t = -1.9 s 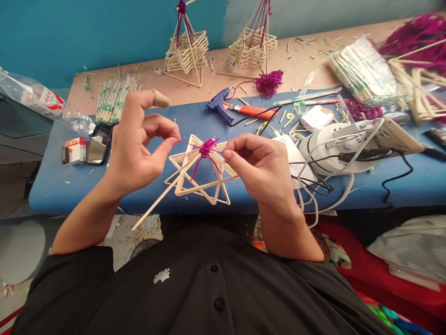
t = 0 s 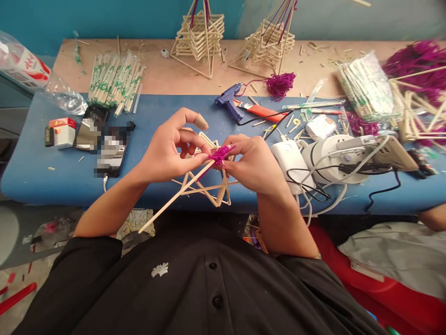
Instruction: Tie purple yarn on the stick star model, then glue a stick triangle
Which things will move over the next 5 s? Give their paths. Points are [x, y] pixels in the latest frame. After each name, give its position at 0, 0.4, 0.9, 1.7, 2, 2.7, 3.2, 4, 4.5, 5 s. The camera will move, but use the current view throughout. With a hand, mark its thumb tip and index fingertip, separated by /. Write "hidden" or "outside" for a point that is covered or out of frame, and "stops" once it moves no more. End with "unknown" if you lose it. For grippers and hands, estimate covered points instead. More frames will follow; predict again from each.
left hand: [210, 158]/[205, 134] [209, 152]/[201, 118] [218, 130]/[208, 91] [235, 148]/[212, 106] [223, 150]/[217, 103] [223, 153]/[216, 112] [226, 152]/[213, 133] [213, 152]/[212, 128] [221, 147]/[204, 100] [195, 149]/[174, 129]
right hand: [203, 160]/[215, 169] [231, 136]/[225, 138] [206, 145]/[211, 152] [224, 164]/[217, 166] [222, 167]/[210, 176] [230, 142]/[224, 150] [218, 170]/[261, 183] [220, 159]/[258, 173] [221, 155]/[264, 175] [238, 165]/[256, 176]

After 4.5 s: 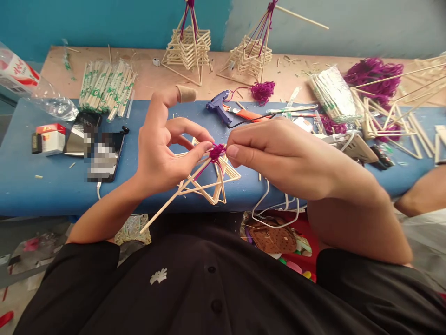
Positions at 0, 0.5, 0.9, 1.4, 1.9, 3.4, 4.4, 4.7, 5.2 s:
stick star model with purple yarn and handle: [207, 170] [209, 167] [206, 167] [205, 169] [206, 170] [206, 174] [214, 159] [211, 156] [210, 155]
left hand: [217, 145]/[201, 104] [192, 150]/[172, 131] [195, 154]/[179, 141] [203, 161]/[190, 147] [210, 164]/[194, 160] [220, 207]/[211, 195] [226, 158]/[218, 168] [230, 158]/[218, 163] [221, 162]/[217, 162]
right hand: [218, 152]/[256, 168] [232, 162]/[249, 172] [220, 159]/[221, 173] [211, 166]/[217, 162] [206, 165]/[208, 160] [225, 177]/[229, 179] [209, 171]/[217, 170] [213, 170]/[216, 172] [216, 167]/[220, 168]

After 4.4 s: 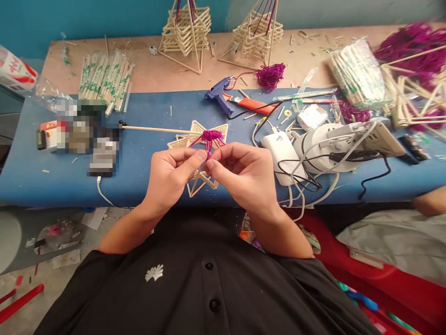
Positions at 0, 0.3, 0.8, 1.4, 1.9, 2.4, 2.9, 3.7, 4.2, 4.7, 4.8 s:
stick star model with purple yarn and handle: [202, 154] [200, 151] [199, 150] [200, 152] [200, 148] [200, 147] stops
left hand: [213, 154]/[208, 164] [218, 154]/[208, 159] [210, 158]/[208, 158] [214, 160]/[209, 161] [214, 150]/[211, 153] [206, 150]/[208, 152] [205, 148]/[206, 148] stops
right hand: [195, 168]/[206, 166] [202, 166]/[206, 168] [204, 163]/[209, 165] [217, 158]/[215, 160] [216, 158]/[216, 160] [221, 144]/[207, 140] [217, 142]/[213, 141] [215, 146]/[206, 140] [215, 148]/[208, 147] [213, 147]/[212, 146] [213, 147]/[212, 148]

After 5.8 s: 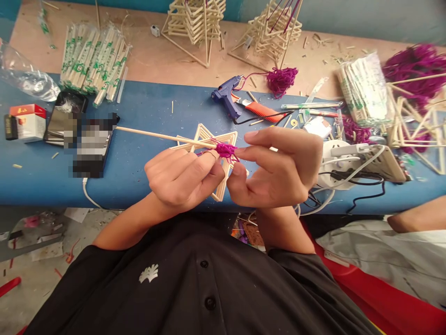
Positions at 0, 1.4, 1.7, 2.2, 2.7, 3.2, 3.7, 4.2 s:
stick star model with purple yarn and handle: [208, 157] [210, 164] [209, 166] [208, 164] [210, 167] [206, 162] [207, 180] [217, 183]
left hand: [218, 157]/[217, 157] [217, 172]/[220, 177] [209, 176]/[215, 185] [219, 178]/[220, 180] [200, 209]/[190, 215] [192, 186]/[195, 184] [188, 152]/[194, 144] [215, 129]/[229, 127]
right hand: [237, 162]/[235, 152] [233, 138]/[232, 145] [230, 134]/[233, 141] [230, 128]/[226, 137] [328, 99]/[318, 100] [255, 113]/[262, 104] [267, 99]/[264, 108] [244, 156]/[240, 163]

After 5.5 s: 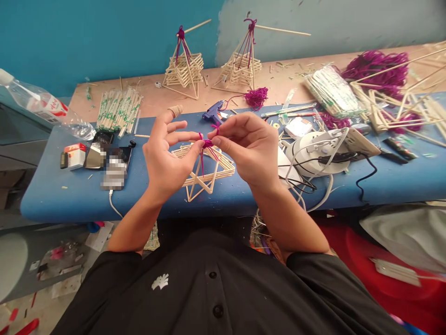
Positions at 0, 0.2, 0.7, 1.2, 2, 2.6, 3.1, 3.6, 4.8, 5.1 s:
stick star model with purple yarn and handle: [203, 166] [204, 166] [202, 165] [202, 164] [198, 163] [198, 159] [202, 158] stops
left hand: [201, 140]/[191, 122] [202, 137]/[194, 118] [208, 138]/[201, 129] [208, 141]/[199, 133] [210, 140]/[193, 139] [209, 147]/[190, 137] [211, 149]/[194, 140] [195, 153]/[186, 139] [200, 155]/[186, 148] [197, 158]/[177, 153]
right hand: [209, 141]/[217, 133] [209, 141]/[213, 134] [209, 141]/[203, 144] [210, 139]/[209, 141] [214, 141]/[211, 147] [200, 143]/[215, 146] [201, 139]/[217, 149] [208, 131]/[217, 138] [215, 134]/[216, 141] [215, 136]/[216, 142]

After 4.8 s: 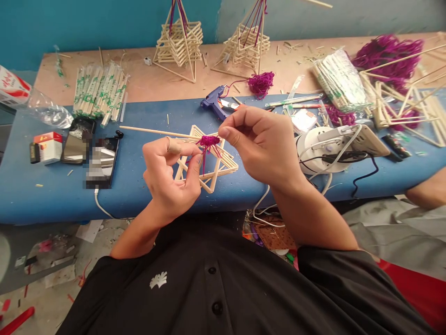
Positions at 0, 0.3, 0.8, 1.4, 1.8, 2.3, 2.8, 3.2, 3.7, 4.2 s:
stick star model with purple yarn and handle: [205, 159] [205, 159] [205, 160] [206, 161] [209, 167] [205, 170] [202, 173] [201, 174] [207, 174] [207, 174]
left hand: [202, 155]/[185, 148] [197, 158]/[173, 153] [207, 165]/[180, 150] [211, 148]/[196, 143] [213, 143]/[180, 156] [203, 154]/[173, 162] [162, 172]/[158, 180] [202, 171]/[202, 161] [205, 153]/[207, 155] [204, 152]/[198, 171]
right hand: [219, 129]/[220, 138] [220, 131]/[220, 139] [220, 134]/[217, 126] [212, 127]/[220, 135] [207, 129]/[219, 136] [193, 145]/[211, 145] [223, 150]/[217, 145] [208, 157]/[210, 157] [208, 169]/[208, 166] [208, 168]/[209, 166]

